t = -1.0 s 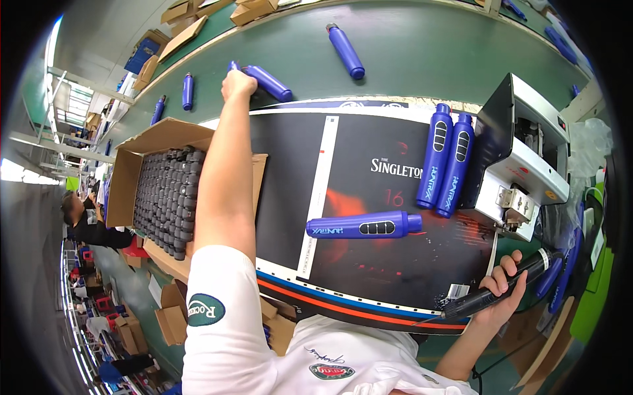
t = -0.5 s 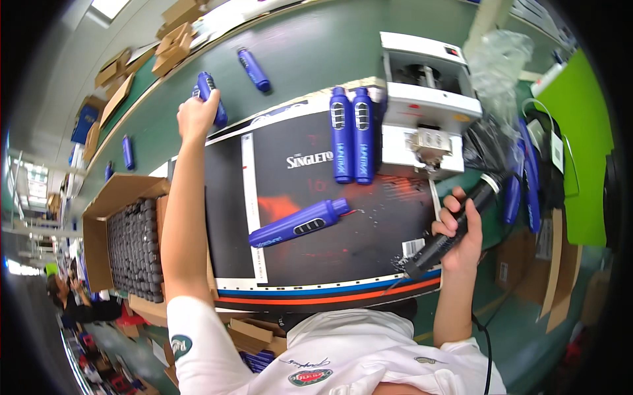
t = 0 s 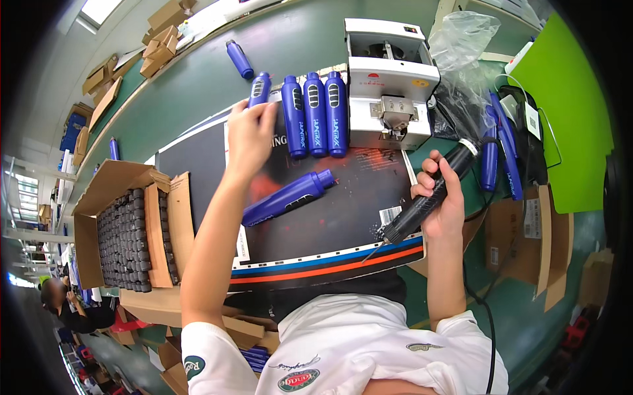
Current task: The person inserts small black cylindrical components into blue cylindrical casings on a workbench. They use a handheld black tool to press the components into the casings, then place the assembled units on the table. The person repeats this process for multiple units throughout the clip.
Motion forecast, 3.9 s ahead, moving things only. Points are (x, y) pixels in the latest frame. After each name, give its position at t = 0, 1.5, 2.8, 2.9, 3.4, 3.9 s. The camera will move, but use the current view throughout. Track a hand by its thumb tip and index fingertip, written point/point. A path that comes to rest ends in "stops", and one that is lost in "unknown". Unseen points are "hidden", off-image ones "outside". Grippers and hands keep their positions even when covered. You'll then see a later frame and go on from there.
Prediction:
black electric screwdriver: (430, 194) (472, 194) (475, 92) (472, 91) (453, 80) (445, 103)
blue cylindrical casing: (256, 107) (307, 236) (315, 233) stops
left hand: (272, 106)/(270, 108) (301, 254)/(306, 239) (308, 247)/(313, 224) (308, 246)/(313, 224) (308, 247)/(313, 225) (314, 245)/(317, 222)
right hand: (445, 163)/(435, 154) (526, 167)/(501, 147) (509, 43)/(466, 42) (512, 47)/(469, 45) (459, 10)/(443, 35) (463, 29)/(441, 43)

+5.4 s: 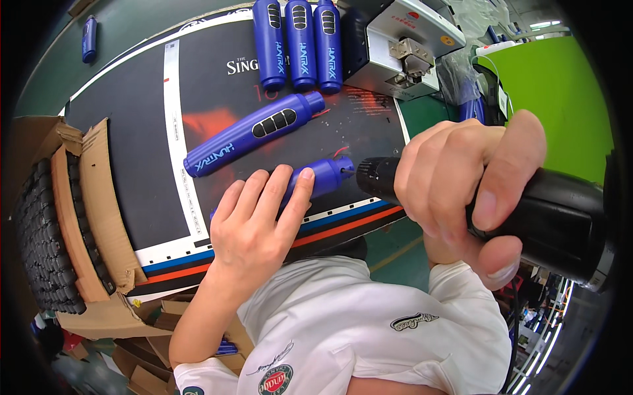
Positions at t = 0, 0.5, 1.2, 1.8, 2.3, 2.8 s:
black electric screwdriver: (490, 202) (406, 191) (394, 178) (455, 182) (458, 181) (470, 180)
blue cylindrical casing: (292, 190) (270, 178) (328, 126) (359, 169) (362, 176) (366, 176)
small black cylindrical component: hidden hidden (71, 289) (225, 240) (247, 217) (251, 217)
left hand: (295, 201)/(305, 172) (304, 243)/(240, 133) (79, 294)/(60, 283) (223, 250)/(209, 192) (250, 240)/(234, 192) (258, 240)/(249, 193)
right hand: (502, 306)/(499, 202) (418, 164)/(379, 136) (402, 154)/(382, 122) (443, 184)/(437, 145) (443, 190)/(442, 145) (448, 186)/(451, 140)

